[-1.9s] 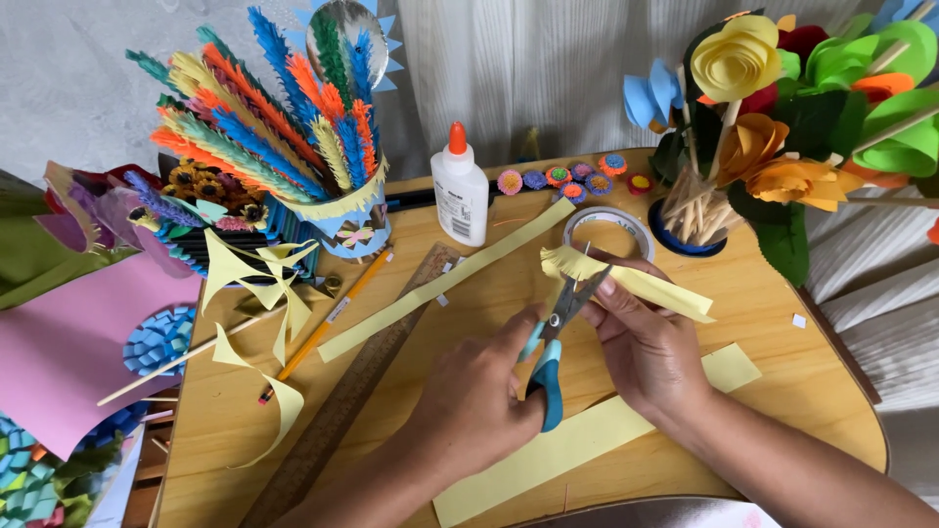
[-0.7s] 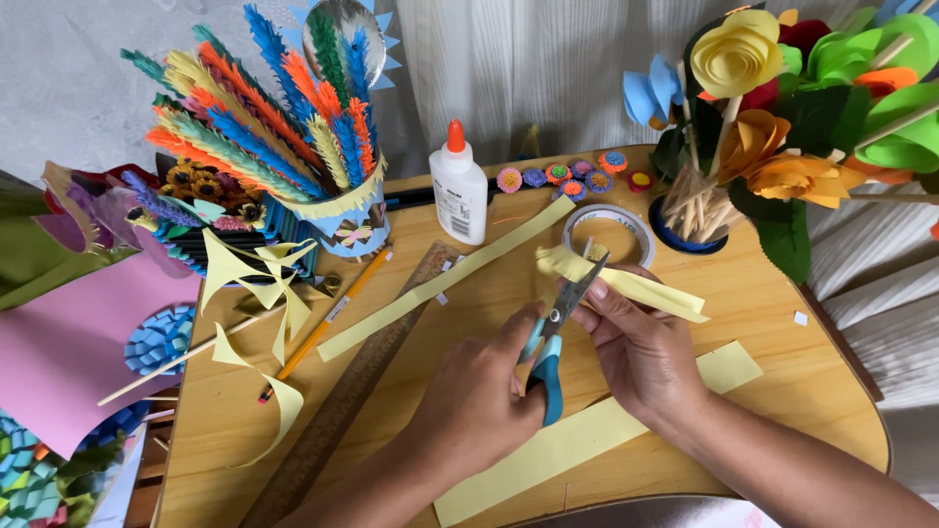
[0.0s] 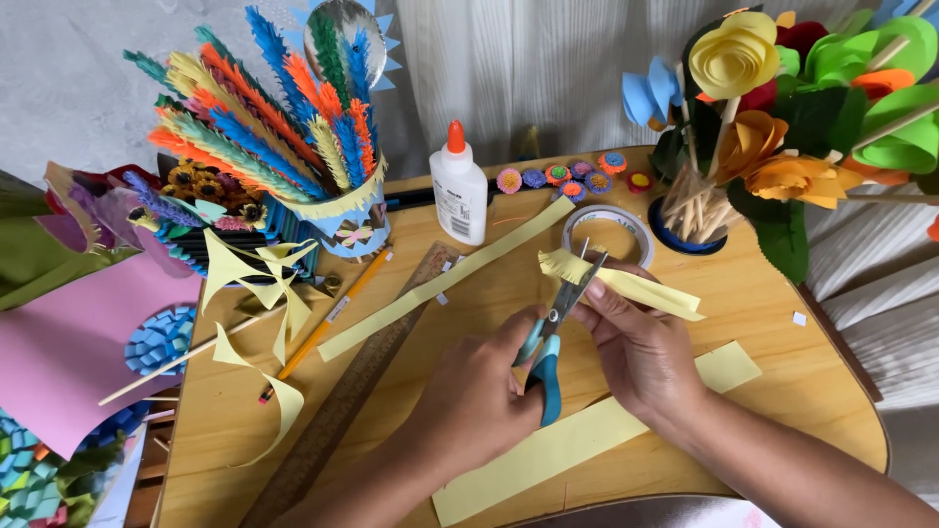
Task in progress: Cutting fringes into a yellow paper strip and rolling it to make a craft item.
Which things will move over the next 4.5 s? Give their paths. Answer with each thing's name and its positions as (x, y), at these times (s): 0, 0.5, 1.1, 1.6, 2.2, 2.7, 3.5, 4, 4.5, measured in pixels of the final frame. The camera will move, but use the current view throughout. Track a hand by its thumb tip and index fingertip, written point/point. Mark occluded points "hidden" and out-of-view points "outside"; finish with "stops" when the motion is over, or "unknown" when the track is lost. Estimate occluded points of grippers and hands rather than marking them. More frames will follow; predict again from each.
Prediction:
right hand: (594, 287)/(593, 267) (592, 285)/(596, 267) (589, 286)/(583, 257) (587, 284)/(579, 249) (592, 283)/(590, 254) (590, 285)/(581, 257) (590, 284)/(584, 244) (592, 283)/(587, 246) (593, 282)/(591, 250)

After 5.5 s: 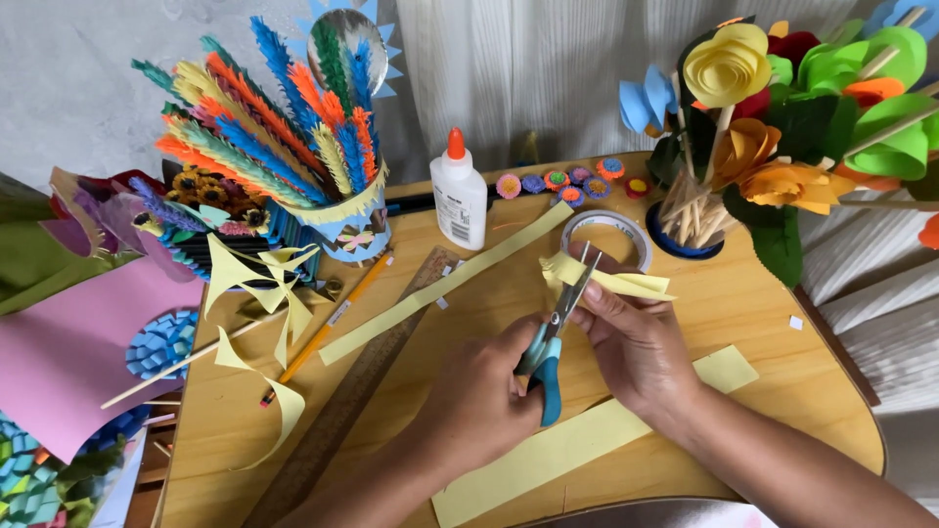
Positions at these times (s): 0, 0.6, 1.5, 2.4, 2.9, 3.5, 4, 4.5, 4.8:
fringed yellow paper strip: (599, 279) (599, 278) (595, 276) (591, 273) (580, 269) (577, 271) stops
left hand: (533, 388)/(561, 331) (533, 386)/(550, 321) (534, 385)/(557, 326) (529, 387)/(559, 330) (527, 382)/(550, 329) (533, 387)/(562, 333) (525, 384)/(559, 330) (524, 377)/(547, 317) (529, 382)/(557, 322)
right hand: (588, 289)/(578, 248) (591, 287)/(585, 252) (589, 288)/(582, 259) (590, 286)/(578, 247) (592, 284)/(593, 270) (587, 287)/(579, 254) stops

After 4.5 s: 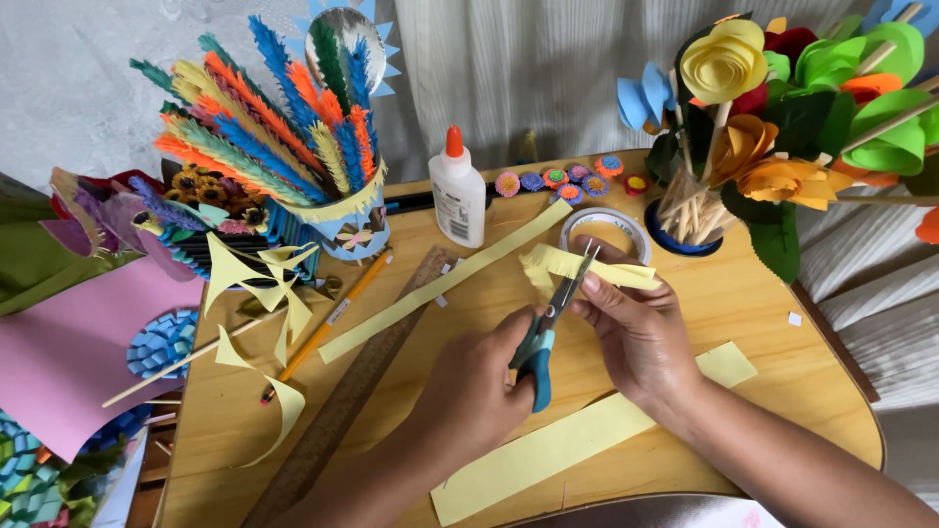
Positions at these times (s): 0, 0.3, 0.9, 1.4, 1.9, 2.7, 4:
left hand: (523, 375)/(546, 315) (529, 379)/(556, 320) (531, 382)/(551, 326) (533, 381)/(557, 334) (524, 378)/(554, 323) (523, 382)/(552, 320) (519, 381)/(551, 330)
right hand: (587, 282)/(583, 244) (586, 283)/(577, 247) (588, 284)/(586, 261) (586, 283)/(589, 282) (587, 282)/(586, 267) (585, 283)/(585, 273) (585, 285)/(588, 263)

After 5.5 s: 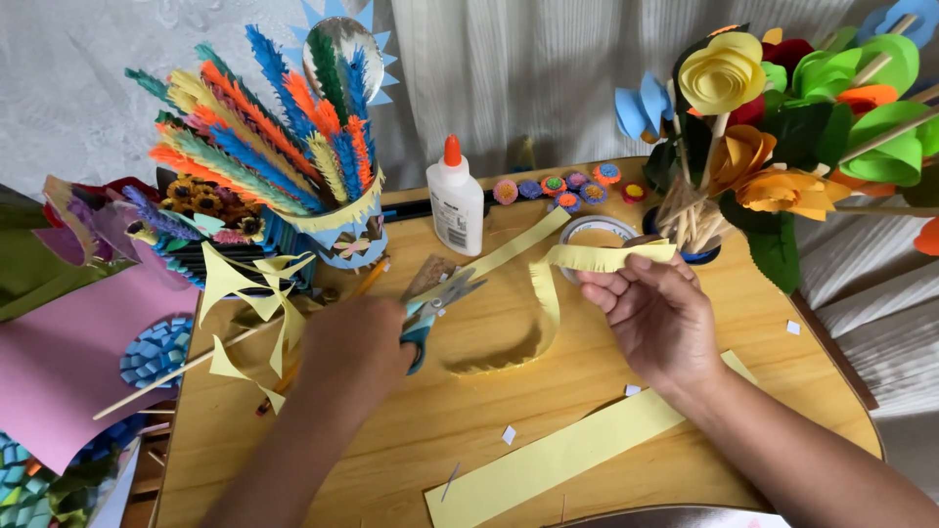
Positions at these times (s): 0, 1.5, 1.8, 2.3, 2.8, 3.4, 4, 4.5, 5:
teal-handled scissors: (430, 309) (379, 336) (379, 336) (379, 336) (379, 336) (379, 336) (379, 336) (379, 336) (426, 318)
fringed yellow paper strip: (555, 261) (525, 334) (523, 335) (525, 338) (524, 341) (523, 342) (516, 336) (511, 327) (528, 240)
left hand: (407, 344)/(389, 341) (514, 339)/(505, 332) (513, 340)/(503, 339) (512, 339)/(502, 343) (515, 345)/(504, 350) (516, 348)/(504, 347) (506, 343)/(495, 342) (499, 347)/(493, 341) (419, 322)/(404, 337)
right hand: (636, 265)/(634, 267) (534, 347)/(526, 333) (535, 345)/(524, 342) (545, 340)/(531, 340) (541, 346)/(527, 342) (534, 354)/(524, 339) (534, 346)/(529, 327) (553, 312)/(556, 309) (596, 274)/(612, 252)

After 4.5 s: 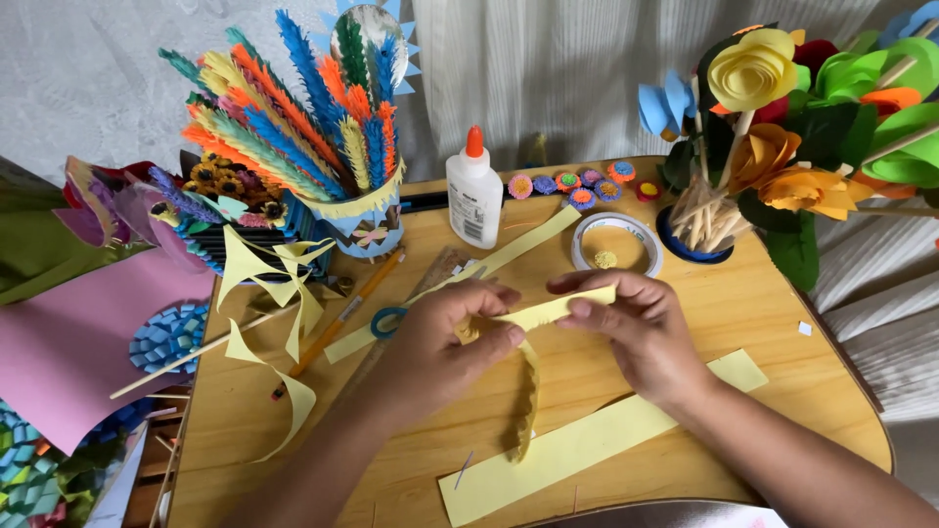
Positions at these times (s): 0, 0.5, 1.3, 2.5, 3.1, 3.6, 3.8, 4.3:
teal-handled scissors: (395, 321) (451, 305) (447, 305) (445, 295) (549, 310) (570, 300) (563, 294) (566, 294)
fringed yellow paper strip: (528, 318) (545, 234) (545, 234) (587, 223) (592, 239) (601, 248) stops
left hand: (518, 337)/(511, 331) (435, 312)/(420, 327) (405, 336)/(410, 321) (423, 337)/(415, 292) (495, 366)/(516, 337) (513, 361)/(524, 331) (499, 357)/(523, 323) (510, 358)/(526, 325)
right hand: (570, 305)/(572, 302) (612, 269)/(629, 248) (598, 292)/(596, 246) (622, 260)/(630, 216) (615, 281)/(638, 227) (619, 287)/(648, 230) (620, 287)/(653, 224) (614, 291)/(649, 221)

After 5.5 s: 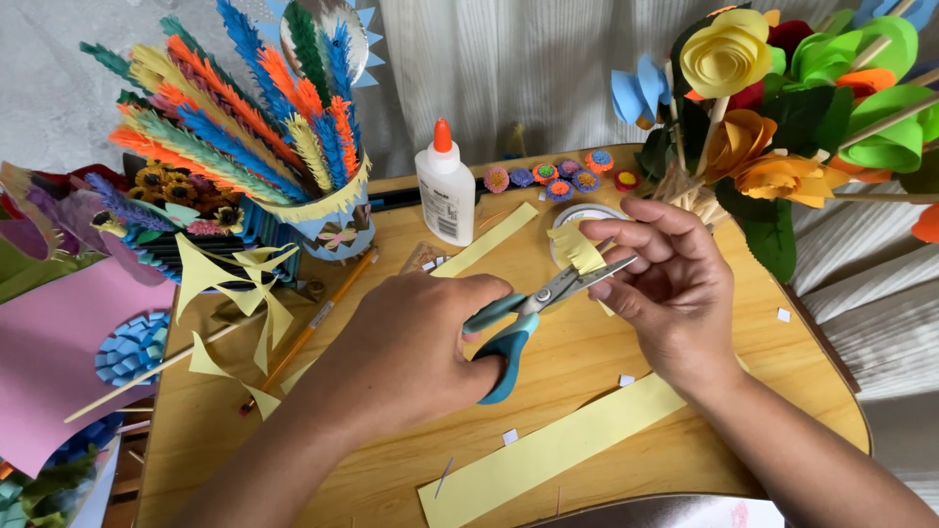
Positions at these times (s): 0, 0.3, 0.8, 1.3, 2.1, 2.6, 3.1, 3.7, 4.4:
left hand: (488, 357)/(506, 330) (484, 356)/(495, 346) (478, 355)/(487, 351) (504, 344)/(514, 324) (510, 354)/(508, 341) (504, 348)/(516, 332) (498, 351)/(500, 346) (497, 354)/(496, 347) (506, 359)/(499, 347)
right hand: (595, 287)/(630, 214) (596, 286)/(631, 213) (600, 277)/(625, 220) (609, 267)/(605, 264) (605, 271)/(608, 265) (605, 270)/(601, 265) (602, 269)/(596, 264) stops

